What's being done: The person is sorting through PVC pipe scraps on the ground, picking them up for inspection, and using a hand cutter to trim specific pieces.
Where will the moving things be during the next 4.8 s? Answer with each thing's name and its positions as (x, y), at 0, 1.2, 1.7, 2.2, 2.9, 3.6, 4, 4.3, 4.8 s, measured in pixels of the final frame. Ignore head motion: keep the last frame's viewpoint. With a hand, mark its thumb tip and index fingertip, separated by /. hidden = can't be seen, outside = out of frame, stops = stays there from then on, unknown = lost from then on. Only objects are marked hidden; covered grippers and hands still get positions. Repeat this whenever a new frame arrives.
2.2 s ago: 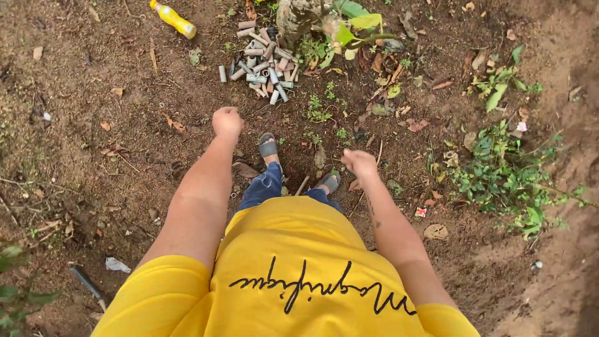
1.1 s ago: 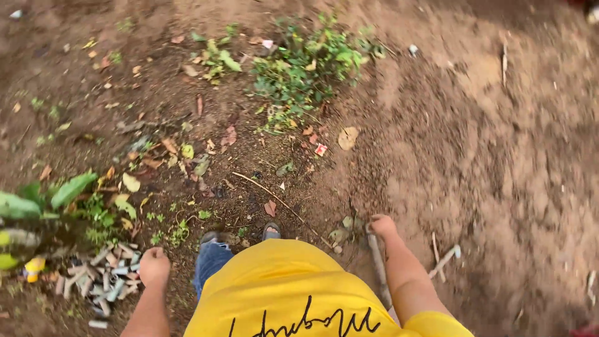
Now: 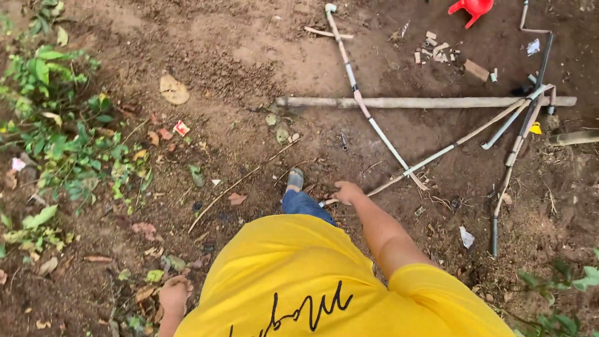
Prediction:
left hand: (183, 282)/(189, 279) (160, 142)/(170, 145) (164, 43)/(170, 51) outside outside outside outside outside outside
right hand: (332, 195)/(335, 184) (341, 92)/(344, 93) (328, 86)/(334, 90) outside (415, 26)/(416, 40) outside outside outside outside

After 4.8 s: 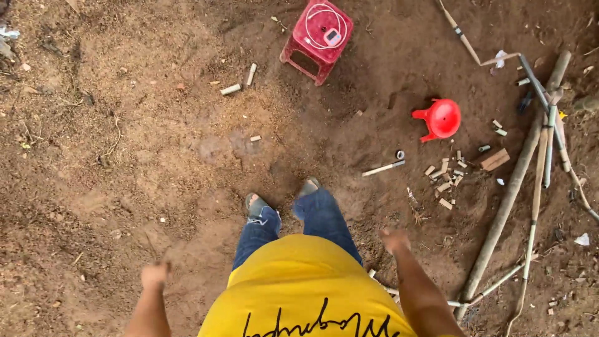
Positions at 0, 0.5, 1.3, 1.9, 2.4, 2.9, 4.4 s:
thick grey-green PVC pipe piece: (230, 89) (230, 89) (230, 91) (227, 91) (234, 80) (290, 76) outside
beige PVC pipe piece with white end: (251, 74) (251, 74) (251, 74) (251, 81) (241, 89) hidden outside
left hand: (167, 262)/(170, 271) (187, 155)/(185, 159) (228, 102)/(227, 101) (228, 100)/(225, 99) (244, 92)/(239, 100) (296, 94)/(290, 99) outside
right hand: (376, 229)/(384, 228) (328, 132)/(330, 135) (250, 83)/(254, 86) (249, 90)/(250, 91) (234, 96)/(241, 105) (300, 103)/(302, 114) (453, 217)/(449, 223)

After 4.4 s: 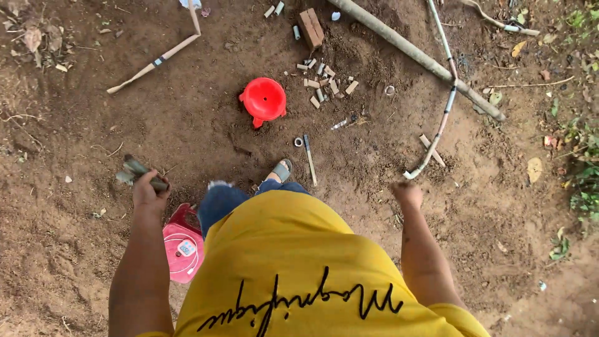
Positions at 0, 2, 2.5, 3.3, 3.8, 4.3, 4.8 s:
thick grey-green PVC pipe piece: (140, 170) hidden hidden outside outside outside outside
beige PVC pipe piece with white end: (129, 177) hidden hidden outside outside outside outside
right hand: (387, 188)/(391, 187) (315, 27)/(319, 37) (216, 59)/(217, 74) outside/(212, 21) outside (228, 11)/(230, 31) outside

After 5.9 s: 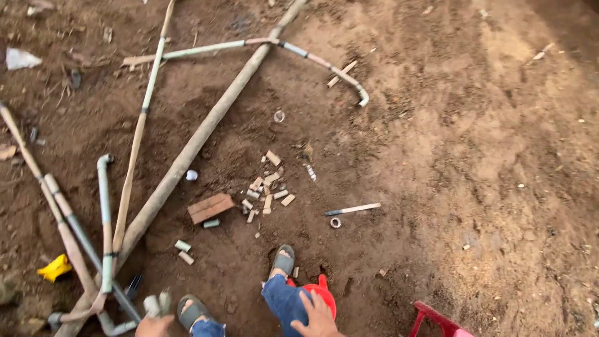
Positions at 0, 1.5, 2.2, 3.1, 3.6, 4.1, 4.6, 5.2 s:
thick grey-green PVC pipe piece: (166, 303) outside outside outside (120, 335) (119, 333) (116, 335) outside
beige PVC pipe piece with white end: (153, 307) outside outside outside outside outside outside outside
bunch of short pale blue and grey PVC offcuts: (183, 249) (175, 243) (178, 256) (214, 227) (238, 215) (235, 216) (233, 218) (243, 206)
left hand: (175, 314)/(167, 317) outside outside outside (112, 333)/(115, 330) (112, 329)/(114, 328) (108, 332)/(111, 330) outside/(110, 333)
right hand: (291, 321)/(301, 292) (177, 245)/(184, 242) (184, 259)/(185, 253) (218, 235)/(221, 224) (237, 222)/(243, 216) (241, 224)/(239, 214) (237, 224)/(238, 215) (247, 214)/(250, 204)

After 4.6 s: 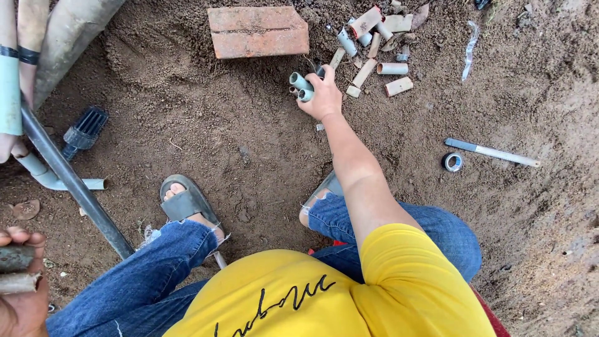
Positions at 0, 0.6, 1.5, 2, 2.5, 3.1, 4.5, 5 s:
thick grey-green PVC pipe piece: (16, 258) (20, 256) (20, 258) (22, 253) (43, 204) (35, 187) hidden hidden
bunch of short pale blue and grey PVC offcuts: (301, 87) (332, 70) (321, 67) (316, 69) (318, 70) (326, 67) (583, 136) outside
left hand: outside/(6, 243) outside/(9, 241) outside/(9, 238) outside/(15, 233) (17, 187)/(36, 178) (21, 181)/(12, 163) unknown
right hand: (298, 100)/(306, 82) (324, 88)/(338, 71) (317, 87)/(329, 66) (316, 88)/(325, 68) (322, 86)/(326, 68) (320, 81)/(332, 67) (513, 159)/(563, 155) outside

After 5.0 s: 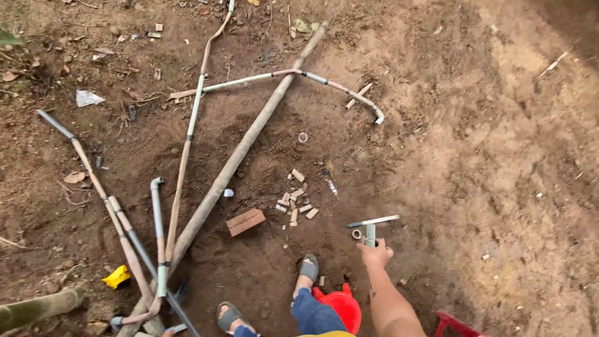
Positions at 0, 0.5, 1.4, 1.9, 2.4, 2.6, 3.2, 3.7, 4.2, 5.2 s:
thick grey-green PVC pipe piece: hidden (164, 334) (102, 154) (101, 109) (33, 63) outside outside outside outside hidden
beige PVC pipe piece with white end: hidden outside (92, 161) (92, 113) (21, 65) outside outside outside outside hidden
bunch of short pale blue and grey PVC offcuts: (370, 236) (420, 211) (385, 150) outside outside outside outside outside outside hidden
right hand: (356, 244)/(374, 241) (408, 223)/(421, 220) (364, 152)/(384, 157) outside outside/(286, 6) outside outside outside outside outside

